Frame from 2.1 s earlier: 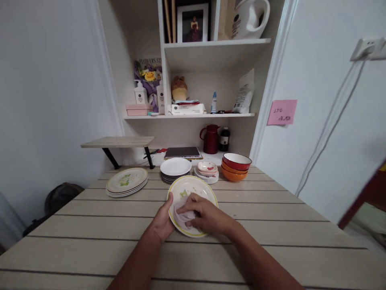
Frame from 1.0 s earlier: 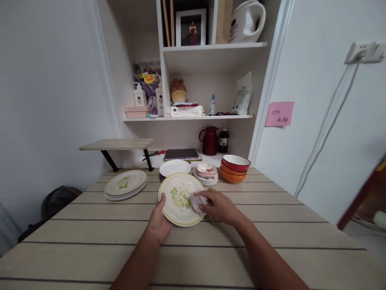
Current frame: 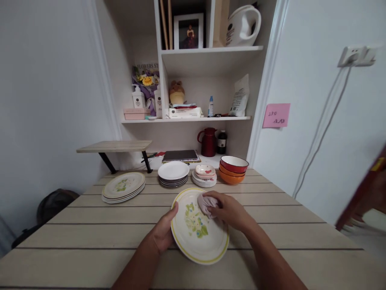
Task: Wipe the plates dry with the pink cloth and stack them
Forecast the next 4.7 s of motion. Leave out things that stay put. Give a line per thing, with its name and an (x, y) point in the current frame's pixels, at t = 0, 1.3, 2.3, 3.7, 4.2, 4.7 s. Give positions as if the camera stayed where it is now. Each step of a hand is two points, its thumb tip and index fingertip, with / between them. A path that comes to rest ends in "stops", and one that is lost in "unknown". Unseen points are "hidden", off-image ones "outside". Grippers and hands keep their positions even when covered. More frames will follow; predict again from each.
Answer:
yellow-rimmed floral plate: (200, 226) (198, 221) (197, 224) (195, 219) (195, 222) (193, 219)
pink cloth: (207, 205) (184, 210) (184, 209) (186, 227) (187, 205) (188, 206)
left hand: (180, 204)/(197, 209) (179, 201)/(193, 201) (179, 200)/(194, 201) (176, 199)/(191, 201) (177, 200)/(192, 202) (174, 201)/(187, 201)
right hand: (211, 209)/(203, 196) (189, 216)/(179, 203) (192, 212)/(181, 202) (193, 231)/(179, 221) (193, 212)/(188, 188) (211, 188)/(207, 187)

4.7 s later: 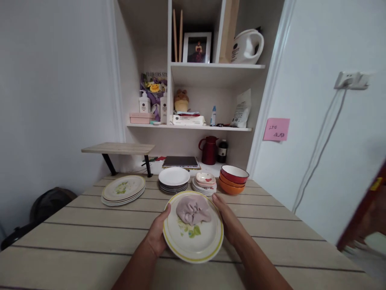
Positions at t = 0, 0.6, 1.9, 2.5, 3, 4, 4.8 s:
yellow-rimmed floral plate: (193, 226) (186, 226) (184, 234) (182, 235) (194, 217) (187, 228) (186, 229)
pink cloth: (193, 211) (193, 211) (197, 216) (198, 215) (188, 215) (184, 212) (184, 215)
left hand: (175, 206)/(187, 208) (165, 202)/(159, 196) (187, 226)/(196, 211) (192, 228)/(201, 210) (178, 218)/(186, 201) (180, 217)/(183, 199) (176, 216)/(178, 199)
right hand: (213, 196)/(208, 195) (200, 205)/(186, 209) (201, 203)/(186, 209) (200, 203)/(184, 210) (211, 196)/(194, 199) (202, 202)/(185, 205) (203, 201)/(185, 206)

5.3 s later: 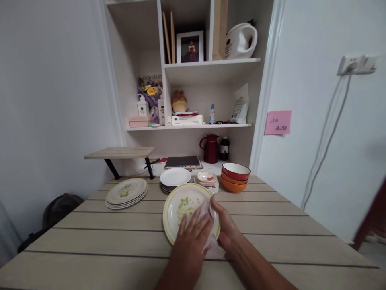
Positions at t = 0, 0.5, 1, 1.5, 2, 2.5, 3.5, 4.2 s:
yellow-rimmed floral plate: (191, 217) (190, 223) (190, 218) (187, 227) (186, 229) (190, 218) (186, 222) (189, 218)
pink cloth: (208, 226) (186, 216) (185, 209) (187, 207) (193, 210) (186, 231) (179, 220) (201, 219)
left hand: (204, 242)/(214, 220) (187, 231)/(184, 200) (186, 227)/(182, 207) (181, 213)/(180, 203) (194, 218)/(194, 199) (173, 236)/(187, 216) (172, 230)/(176, 206) (198, 216)/(204, 199)
right hand: (208, 198)/(192, 206) (205, 200)/(188, 204) (208, 197)/(192, 200) (201, 201)/(185, 206) (203, 202)/(186, 206) (209, 197)/(190, 201) (204, 199)/(188, 203) (209, 196)/(192, 197)

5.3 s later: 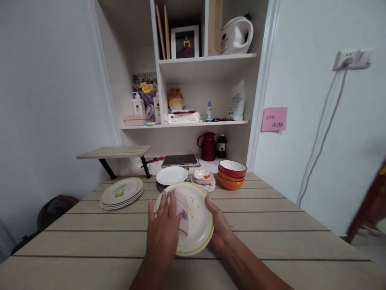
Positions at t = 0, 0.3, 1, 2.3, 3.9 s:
yellow-rimmed floral plate: (184, 218) (177, 230) (177, 232) (191, 212) (178, 183)
pink cloth: (180, 212) (188, 219) (188, 222) (183, 200) (162, 207)
left hand: (174, 213)/(174, 193) (179, 221)/(186, 198) (180, 220)/(183, 202) (171, 203)/(185, 189) (157, 209)/(162, 194)
right hand: (204, 197)/(186, 200) (196, 203)/(180, 206) (194, 205)/(178, 210) (208, 194)/(192, 195) (187, 177)/(189, 176)

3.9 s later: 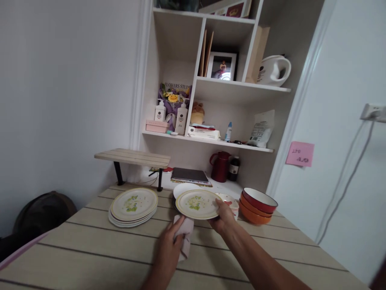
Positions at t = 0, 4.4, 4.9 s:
yellow-rimmed floral plate: (199, 204) (191, 192) (191, 192)
yellow-rimmed floral plate: (134, 204) hidden (188, 225)

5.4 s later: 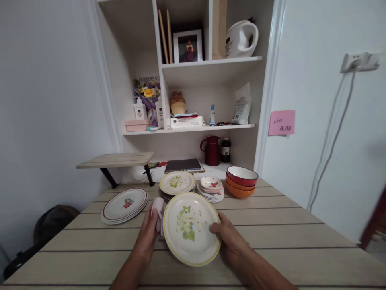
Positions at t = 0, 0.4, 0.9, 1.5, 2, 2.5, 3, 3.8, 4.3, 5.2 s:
pink cloth: (159, 213) (160, 216) (144, 209) (182, 222) (186, 221) (177, 212) (200, 219) (184, 214) (198, 222) (197, 222)
yellow-rimmed floral plate: (192, 229) (189, 239) (189, 235) (191, 237) (190, 253) (190, 249) (191, 241) (192, 244) (206, 214) (209, 214)
left hand: (158, 210)/(159, 204) (170, 218)/(164, 206) (149, 213)/(142, 200) (178, 231)/(183, 212) (179, 230)/(190, 216) (177, 226)/(184, 215) (199, 240)/(211, 229) (185, 231)/(190, 212) (202, 247)/(211, 228) (200, 247)/(204, 223)
right hand: (211, 232)/(208, 215) (204, 236)/(194, 224) (205, 222)/(191, 224) (206, 218)/(192, 220) (202, 228)/(188, 231) (203, 223)/(188, 226) (210, 215)/(191, 221) (208, 218)/(191, 223) (227, 203)/(206, 205) (228, 203)/(208, 204)

